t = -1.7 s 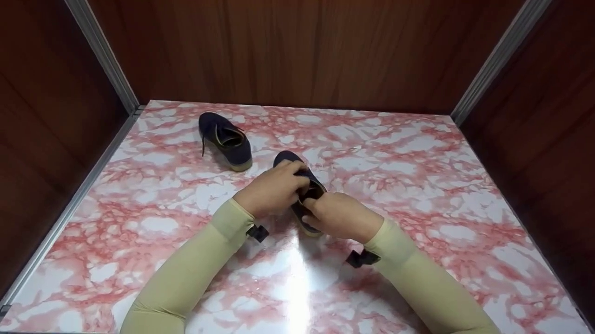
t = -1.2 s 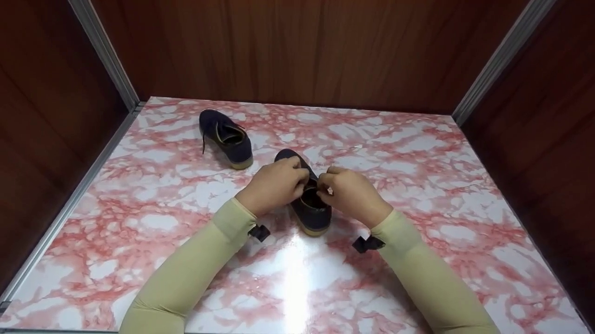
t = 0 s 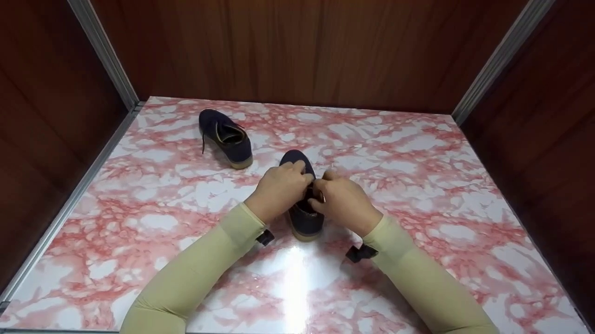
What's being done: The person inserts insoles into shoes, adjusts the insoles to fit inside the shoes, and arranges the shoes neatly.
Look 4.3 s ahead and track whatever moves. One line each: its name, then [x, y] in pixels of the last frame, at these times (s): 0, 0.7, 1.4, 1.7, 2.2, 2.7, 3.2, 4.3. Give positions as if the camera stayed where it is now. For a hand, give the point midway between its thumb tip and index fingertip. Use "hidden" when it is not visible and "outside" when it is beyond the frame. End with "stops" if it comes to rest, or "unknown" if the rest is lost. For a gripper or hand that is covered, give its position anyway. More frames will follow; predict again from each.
right hand: [319, 197] [311, 186] [319, 179] [323, 180] [325, 179] [321, 184] [321, 185] [315, 177]

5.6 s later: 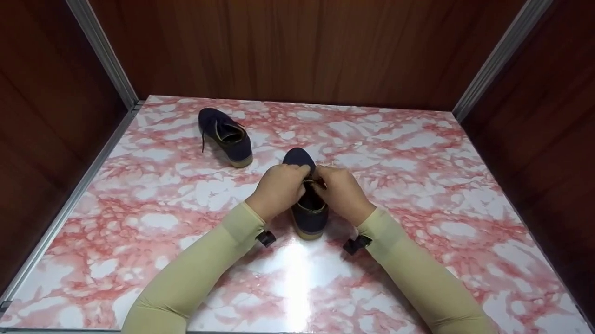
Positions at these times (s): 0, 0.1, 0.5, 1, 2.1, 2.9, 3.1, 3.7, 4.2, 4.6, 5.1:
navy lace-up shoe: [226, 137] [226, 137] [226, 137] [226, 137] [226, 137] [225, 135] [225, 135] [231, 142] [237, 145] stops
left hand: [307, 179] [307, 177] [309, 177] [309, 176] [301, 169] [266, 149] [264, 148] [253, 147] [254, 149] [253, 151] [256, 145]

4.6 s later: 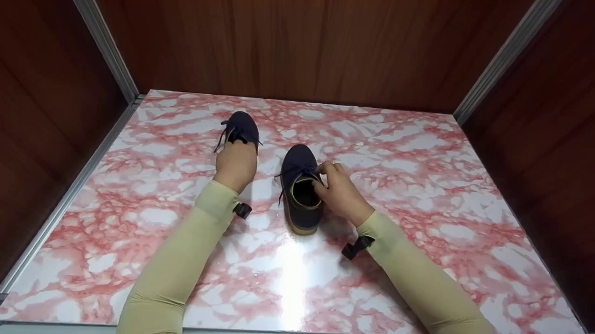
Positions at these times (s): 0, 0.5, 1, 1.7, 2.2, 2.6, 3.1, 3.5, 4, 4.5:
navy lace-up shoe: [242, 143] [242, 145] [242, 145] [243, 146] [243, 146] [243, 146] [246, 146] [254, 141] [270, 138] [293, 144]
left hand: [254, 149] [258, 142] [260, 155] [256, 137] [260, 143] [261, 144] [262, 144] [271, 140] [284, 139] [305, 144]
right hand: [319, 175] [317, 177] [314, 173] [327, 162] [327, 163] [326, 164] [326, 165] [325, 164] [323, 164] [329, 154]

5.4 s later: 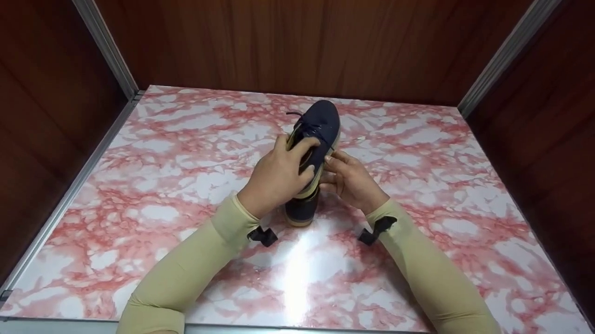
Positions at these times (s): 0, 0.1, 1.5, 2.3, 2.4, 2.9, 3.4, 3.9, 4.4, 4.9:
navy lace-up shoe: [300, 199] [300, 199] [300, 199] [300, 199] [298, 181] [298, 180] [296, 172] [296, 168] [294, 168] [293, 164]
navy lace-up shoe: [312, 148] [312, 148] [329, 151] [340, 157] [340, 159] [337, 165] [335, 166] [334, 166] [330, 165] [327, 163]
left hand: [322, 150] [323, 151] [338, 169] [318, 159] [322, 166] [321, 184] [316, 174] [314, 169] [313, 167] [312, 163]
right hand: [325, 151] [326, 151] [338, 151] [352, 155] [351, 157] [348, 163] [346, 164] [346, 163] [345, 158] [339, 156]

